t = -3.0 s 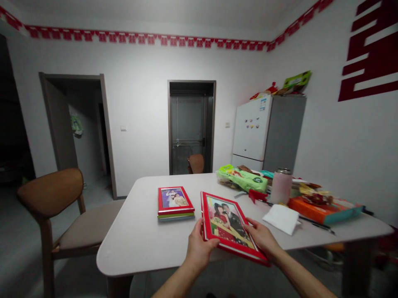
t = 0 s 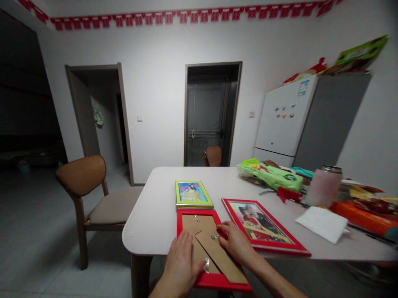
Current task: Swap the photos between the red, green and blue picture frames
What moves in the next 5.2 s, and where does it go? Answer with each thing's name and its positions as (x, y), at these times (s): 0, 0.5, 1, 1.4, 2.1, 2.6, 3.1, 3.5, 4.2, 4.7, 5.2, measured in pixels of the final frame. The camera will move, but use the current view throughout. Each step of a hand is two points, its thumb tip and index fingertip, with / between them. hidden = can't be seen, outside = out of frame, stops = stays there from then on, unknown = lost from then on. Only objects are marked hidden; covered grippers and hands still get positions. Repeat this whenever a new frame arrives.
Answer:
smaller red picture frame: (208, 246) (207, 247) (204, 246) (205, 247) (206, 247) (205, 245) (207, 248) (207, 245) (209, 244) (213, 236) (211, 244)
brown backing board of the red frame: (208, 246) (205, 246) (200, 247) (202, 246) (202, 245) (202, 243) (181, 232) (150, 237) stops
purple wedding photo with cream back: (196, 188) (196, 188) (196, 188) (196, 188) (196, 188) (196, 188) (196, 188) (196, 188) (208, 243) (201, 224) (179, 240)
left hand: (201, 263)/(193, 236) (190, 254)/(182, 229) (188, 253)/(181, 228) (188, 252)/(183, 229) (187, 252)/(181, 229) (188, 250)/(180, 229) (168, 228)/(170, 225) (141, 231)/(143, 232) (192, 252)/(190, 235) (212, 245)/(212, 224) (162, 251)/(162, 234)
right hand: (222, 236)/(216, 228) (214, 228)/(210, 222) (197, 221)/(194, 217) (185, 235)/(184, 234) (211, 270)/(202, 266) (208, 249)/(200, 235) (188, 232)/(185, 221) (212, 232)/(210, 225) (225, 232)/(225, 218) (221, 223)/(220, 211) (227, 230)/(226, 221)

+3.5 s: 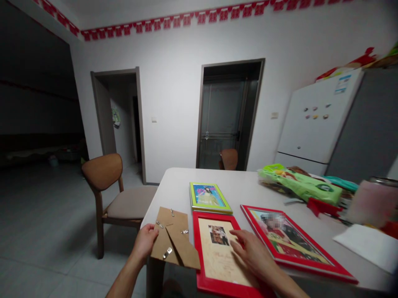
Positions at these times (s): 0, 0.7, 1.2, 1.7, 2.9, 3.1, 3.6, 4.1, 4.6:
smaller red picture frame: (228, 252) (231, 251) (235, 244) (230, 252) stops
purple wedding photo with cream back: (224, 249) (229, 250) (224, 229) (199, 243) (197, 238) (203, 218) (235, 248) (230, 247) (228, 250)
left hand: (159, 229)/(161, 231) (213, 258)/(210, 240) (237, 253)/(236, 230) (181, 251)/(181, 234) (204, 274)/(203, 243) (200, 243)/(204, 223) (210, 242)/(203, 225) (219, 284)/(215, 252) (210, 286)/(210, 250)
right hand: (233, 240)/(230, 231) (249, 241)/(247, 226) (245, 230)/(241, 218) (250, 239)/(248, 229) (209, 239)/(200, 227) (212, 219)/(207, 212) (243, 234)/(234, 222) (240, 231)/(231, 225) (237, 234)/(237, 233)

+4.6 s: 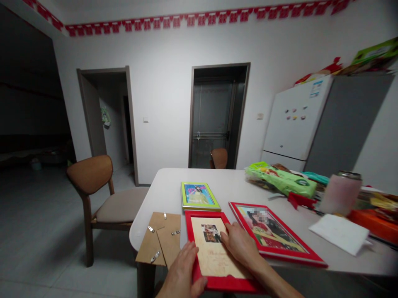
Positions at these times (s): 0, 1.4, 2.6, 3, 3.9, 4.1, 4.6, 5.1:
brown backing board of the red frame: (160, 238) (219, 250) (220, 247) (218, 247) (214, 248) (216, 247) (217, 245) (221, 245)
left hand: (198, 284)/(199, 248) outside/(226, 264) outside/(213, 255) outside/(213, 256) outside/(214, 257) outside/(217, 256) outside/(216, 258) outside/(213, 259)
right hand: (224, 231)/(225, 229) (245, 275)/(230, 257) (231, 241)/(229, 240) (211, 224)/(209, 225) (205, 226)/(204, 231) (202, 235)/(200, 241) (213, 245)/(204, 247) (236, 280)/(222, 281)

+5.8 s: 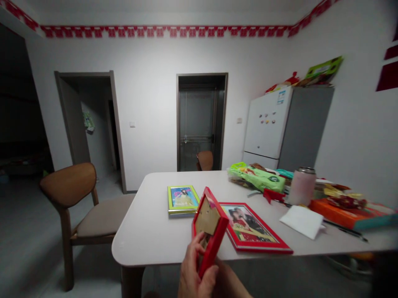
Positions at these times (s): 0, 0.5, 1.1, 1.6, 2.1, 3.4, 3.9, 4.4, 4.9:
smaller red picture frame: (209, 228) (242, 216) (246, 224) stops
purple wedding photo with cream back: hidden (242, 214) (246, 222) (249, 223) stops
green picture frame: (183, 199) (183, 199) (183, 199) (184, 198) (181, 215) (198, 251) stops
blue photo of woman in gown with cream back: (183, 198) (183, 198) (183, 198) (184, 197) (182, 214) hidden hidden hidden hidden
left hand: (213, 268)/(210, 258) (236, 234)/(224, 211) (229, 244)/(222, 225) (188, 222)/(184, 218) (177, 225)/(175, 222) (202, 286)/(201, 256) (182, 262)/(176, 237) (180, 258)/(175, 237) (178, 256)/(176, 236)
right hand: (209, 246)/(199, 248) (255, 215)/(249, 211) (259, 216)/(257, 212) (190, 215)/(186, 208) (184, 234)/(182, 221) unknown

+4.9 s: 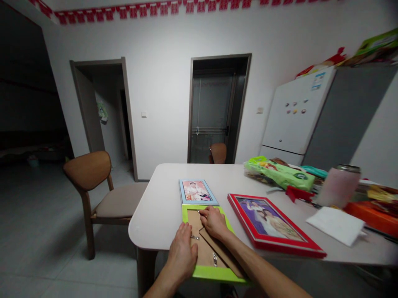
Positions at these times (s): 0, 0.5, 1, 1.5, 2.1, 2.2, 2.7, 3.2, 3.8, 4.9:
brown backing board of the green frame: (211, 241) (211, 239) (210, 238) (213, 240) (204, 231) (201, 225) (158, 227) (159, 230) (153, 230) (153, 230)
blue photo of woman in gown with cream back: hidden hidden hidden hidden hidden hidden (212, 239) (213, 238) (200, 215) (185, 236)
left hand: (192, 245)/(190, 225) (191, 245)/(191, 225) (191, 246)/(190, 224) (191, 247)/(190, 225) (192, 231)/(189, 217) (189, 224)/(185, 213) (145, 223)/(142, 216) (160, 233)/(158, 217) (204, 240)/(208, 219) (170, 256)/(172, 235)
right hand: (202, 215)/(199, 213) (193, 234)/(194, 231) (217, 254)/(205, 248) (216, 251)/(208, 237) (215, 234)/(206, 220) (209, 231)/(202, 217) (224, 229)/(221, 219) (229, 229)/(227, 215) (222, 222)/(226, 206) (221, 229)/(217, 217)

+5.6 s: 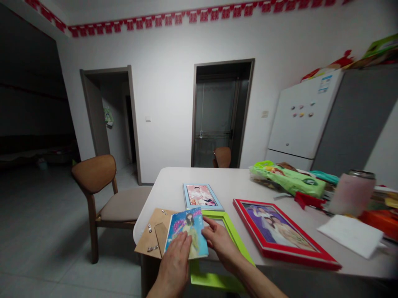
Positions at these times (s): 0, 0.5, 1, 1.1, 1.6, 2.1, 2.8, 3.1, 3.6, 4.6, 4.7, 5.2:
green picture frame: (219, 248) (219, 248) (219, 248) (219, 248) (217, 245) (219, 245) (215, 245) stops
brown backing board of the green frame: (157, 233) (157, 233) (157, 233) (157, 233) (157, 233) (163, 230) (216, 244) (215, 241) (217, 242) (215, 241) (215, 241) (211, 240)
blue photo of woman in gown with cream back: (186, 234) (206, 228) (219, 243) (218, 243) (216, 243) (218, 243) hidden hidden hidden hidden hidden hidden
left hand: (182, 259)/(191, 236) (196, 233)/(195, 221) (210, 283)/(204, 245) (211, 284)/(203, 246) (203, 285)/(195, 246) (149, 254)/(152, 230) (215, 273)/(209, 246) (214, 276)/(207, 251) (219, 292)/(208, 251) (216, 291)/(207, 252) (217, 290)/(208, 259) (215, 294)/(207, 256)

